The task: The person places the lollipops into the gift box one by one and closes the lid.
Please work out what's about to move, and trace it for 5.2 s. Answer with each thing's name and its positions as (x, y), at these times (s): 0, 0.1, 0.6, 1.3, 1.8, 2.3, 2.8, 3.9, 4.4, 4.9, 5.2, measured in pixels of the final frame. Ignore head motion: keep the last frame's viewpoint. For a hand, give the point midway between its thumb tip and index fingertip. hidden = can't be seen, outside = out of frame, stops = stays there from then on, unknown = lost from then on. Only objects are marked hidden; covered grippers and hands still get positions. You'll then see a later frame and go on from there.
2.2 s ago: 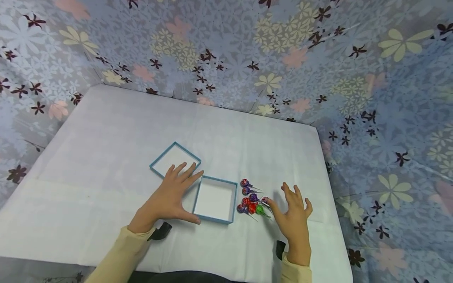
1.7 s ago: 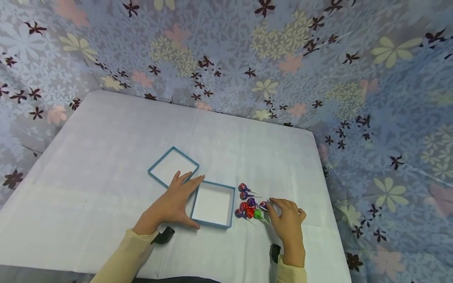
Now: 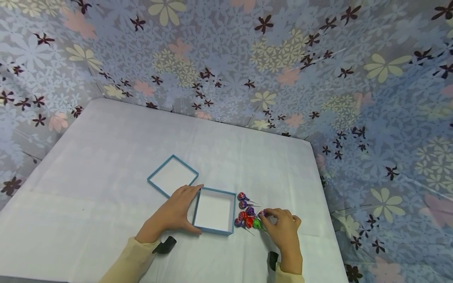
purple and pink wrapped lollipop: (262, 215) (262, 215) (263, 214) (254, 202) (230, 201) (211, 206) (202, 213) (202, 218) stops
right hand: (267, 213) (267, 213) (268, 211) (256, 200) (233, 200) (215, 206) (206, 211) (205, 219) stops

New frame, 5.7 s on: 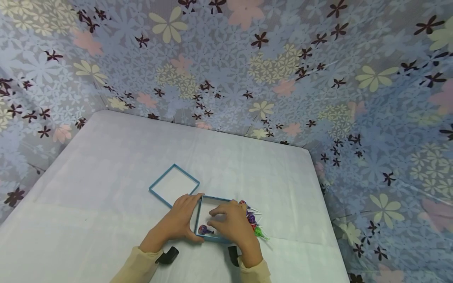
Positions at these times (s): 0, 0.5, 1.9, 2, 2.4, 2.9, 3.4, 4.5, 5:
green wrapped lollipop: (258, 232) hidden (258, 232) (258, 232) (259, 235) (259, 235) (261, 233) (253, 217) (242, 210)
right hand: (214, 218) (245, 211) (264, 230) (264, 231) (264, 235) (264, 234) (266, 233) (257, 216) (246, 211)

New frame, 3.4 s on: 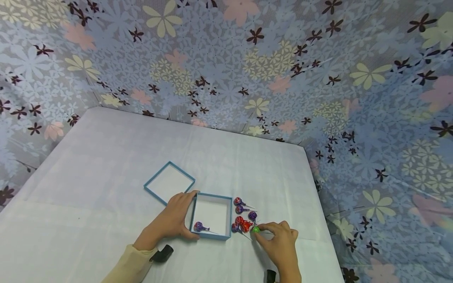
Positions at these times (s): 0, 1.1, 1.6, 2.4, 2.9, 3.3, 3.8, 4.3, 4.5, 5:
green wrapped lollipop: (256, 230) (247, 213) (237, 207) (217, 208) (207, 210) (203, 216) (202, 218) stops
right hand: (261, 230) (252, 212) (241, 207) (222, 208) (212, 210) (208, 215) (207, 219) stops

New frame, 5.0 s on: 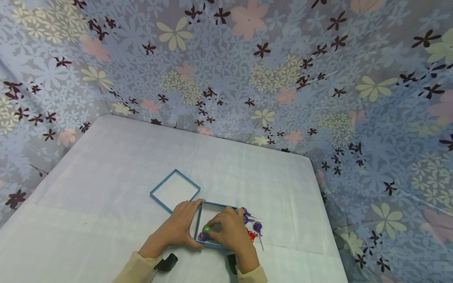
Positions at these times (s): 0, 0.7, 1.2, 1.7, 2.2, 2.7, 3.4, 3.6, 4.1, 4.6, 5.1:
right hand: (212, 229) (212, 229) (214, 226) (222, 220) (231, 220) (241, 224) (247, 233) (246, 233) stops

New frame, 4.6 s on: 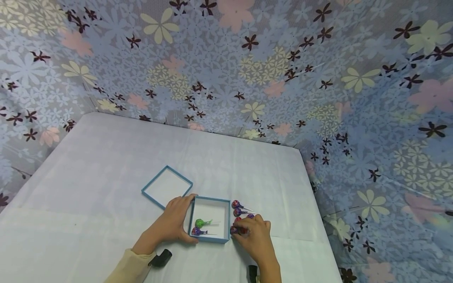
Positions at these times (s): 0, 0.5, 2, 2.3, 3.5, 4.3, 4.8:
purple and pink wrapped lollipop: (234, 230) (234, 229) (231, 210) (223, 210) (204, 213) stops
right hand: (238, 229) (238, 229) (235, 208) (226, 209) (207, 212) stops

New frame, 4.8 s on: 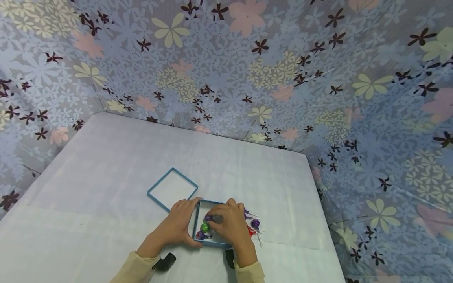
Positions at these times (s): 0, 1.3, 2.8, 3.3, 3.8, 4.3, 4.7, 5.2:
right hand: (212, 218) (213, 219) (218, 216) (224, 215) (234, 215) (242, 215) (245, 219) (246, 221)

